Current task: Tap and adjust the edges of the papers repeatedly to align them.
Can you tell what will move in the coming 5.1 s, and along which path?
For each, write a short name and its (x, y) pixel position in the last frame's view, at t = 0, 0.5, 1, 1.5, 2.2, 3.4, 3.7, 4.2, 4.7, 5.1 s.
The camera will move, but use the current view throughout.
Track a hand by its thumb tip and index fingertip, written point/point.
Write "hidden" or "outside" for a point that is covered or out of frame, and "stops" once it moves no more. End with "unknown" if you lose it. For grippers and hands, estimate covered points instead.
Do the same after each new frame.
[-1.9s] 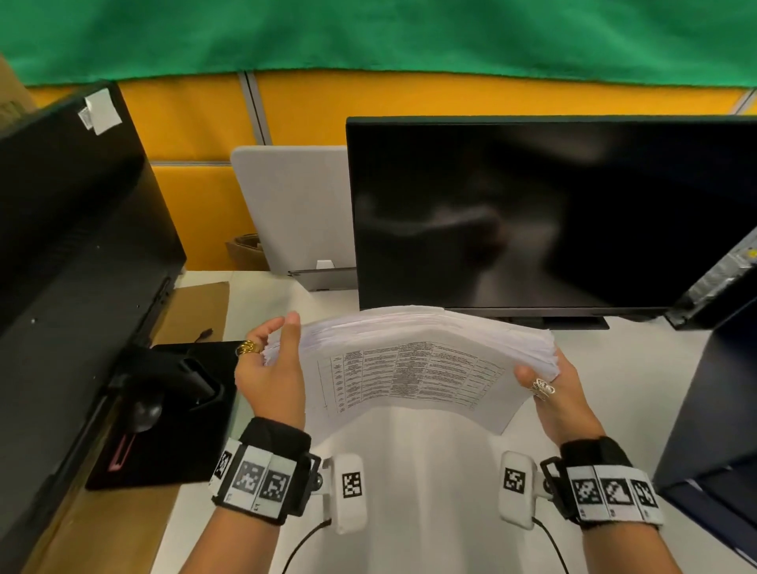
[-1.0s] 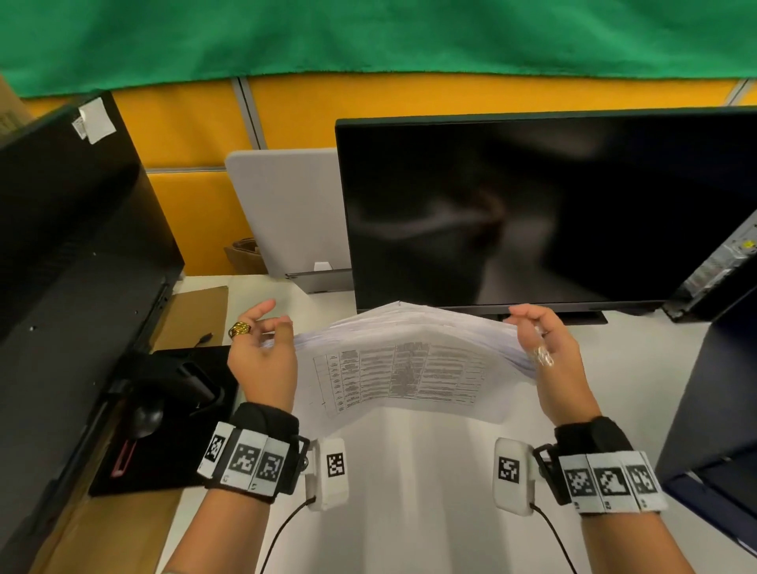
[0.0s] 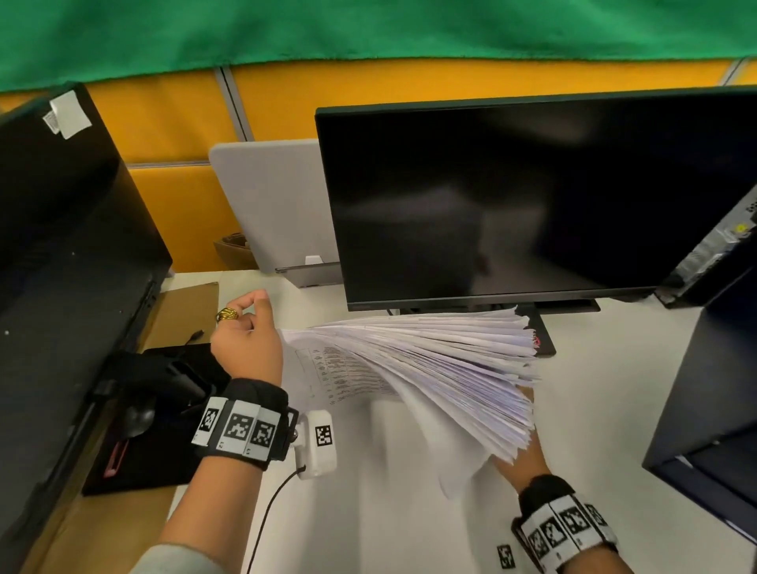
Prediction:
thick stack of printed papers: (414, 373) (402, 369) (380, 355) (376, 346) (427, 415) (439, 458) (437, 453) (427, 429) (428, 368) (406, 378)
left hand: (257, 293)/(260, 295) (260, 288)/(264, 284) (422, 354)/(426, 267) (335, 339)/(324, 315) (391, 427)/(363, 370) (386, 419)/(349, 364) (363, 410)/(319, 362) (363, 432)/(264, 315) (381, 391)/(323, 344) (356, 394)/(343, 356)
right hand: (464, 424)/(490, 401) (476, 356)/(485, 336) (458, 331)/(458, 332) (456, 312)/(505, 270) (475, 418)/(482, 355) (498, 418)/(504, 361) (495, 415)/(501, 362) (500, 395)/(500, 354) (475, 365)/(497, 307) (467, 365)/(461, 336)

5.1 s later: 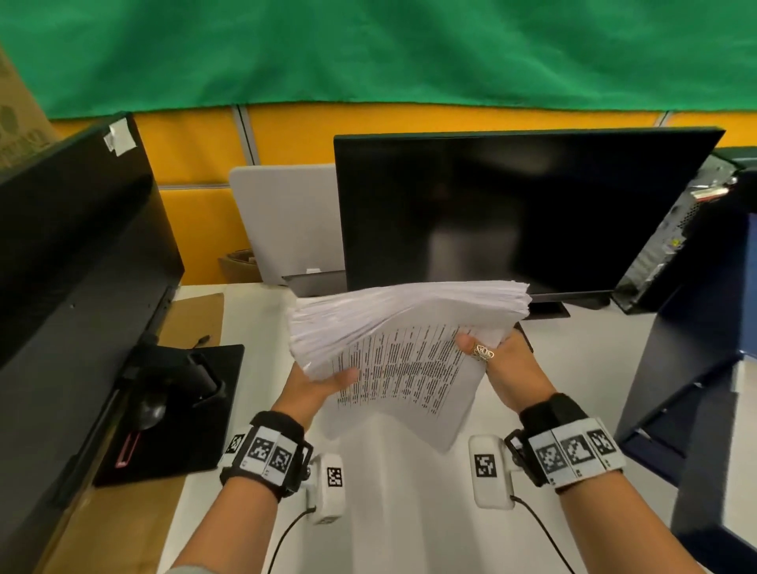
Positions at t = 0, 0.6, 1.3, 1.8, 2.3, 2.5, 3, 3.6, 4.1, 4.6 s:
thick stack of printed papers: (406, 353) (417, 349) (423, 333) (414, 344) (407, 350) (409, 349) (412, 359) (409, 348) (374, 355) (329, 353)
left hand: (364, 368)/(350, 339) (366, 339)/(336, 326) (375, 358)/(363, 328) (378, 373)/(364, 345) (377, 377)/(364, 341) (375, 373)/(361, 340) (372, 374)/(359, 336) (373, 344)/(345, 258) (380, 294)/(372, 276) (228, 311)/(225, 296)
right hand: (456, 337)/(451, 316) (489, 316)/(472, 298) (459, 313)/(470, 285) (477, 280)/(507, 266) (502, 257)/(493, 260) (502, 255)/(493, 257) (447, 355)/(469, 297) (442, 336)/(449, 305) (397, 326)/(404, 306) (449, 354)/(459, 331)

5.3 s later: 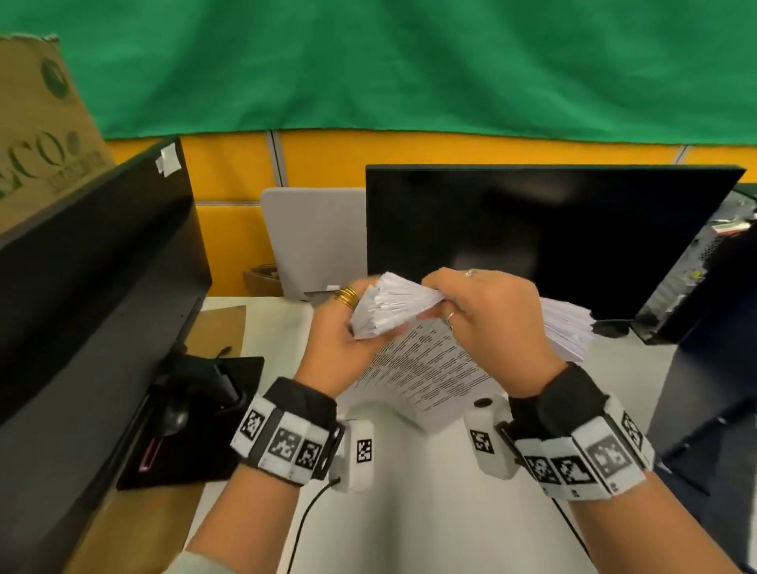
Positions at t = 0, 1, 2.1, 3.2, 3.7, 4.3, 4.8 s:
thick stack of printed papers: (432, 349) (420, 374) (421, 375) (419, 378) (433, 378) (438, 392) (430, 407)
left hand: (406, 323)/(394, 282) (347, 334)/(311, 302) (368, 344)/(324, 321) (373, 355)/(367, 311) (399, 361)/(380, 330) (394, 394)/(386, 357) (396, 403)/(383, 361)
right hand: (436, 294)/(422, 295) (475, 334)/(478, 306) (476, 341)/(478, 308) (476, 359)/(467, 326) (462, 355)/(471, 318) (488, 377)/(487, 337) (474, 430)/(481, 406)

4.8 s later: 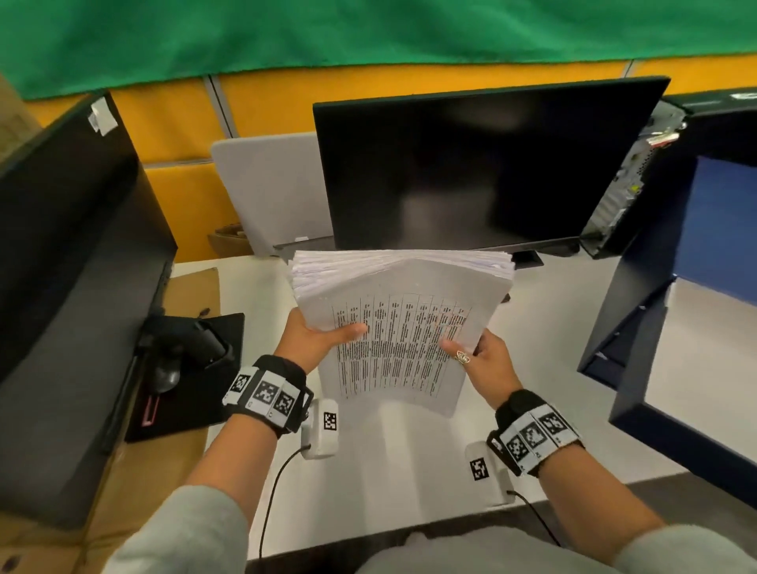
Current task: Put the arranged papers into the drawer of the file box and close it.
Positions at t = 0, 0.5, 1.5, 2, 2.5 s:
thick stack of printed papers: (399, 328) (467, 337) outside outside outside
left hand: (368, 327)/(353, 294) (436, 288)/(430, 258) (710, 391)/(713, 399) (737, 407)/(714, 391) (693, 400)/(715, 366)
right hand: (439, 343)/(443, 322) (550, 338)/(571, 305) outside outside outside

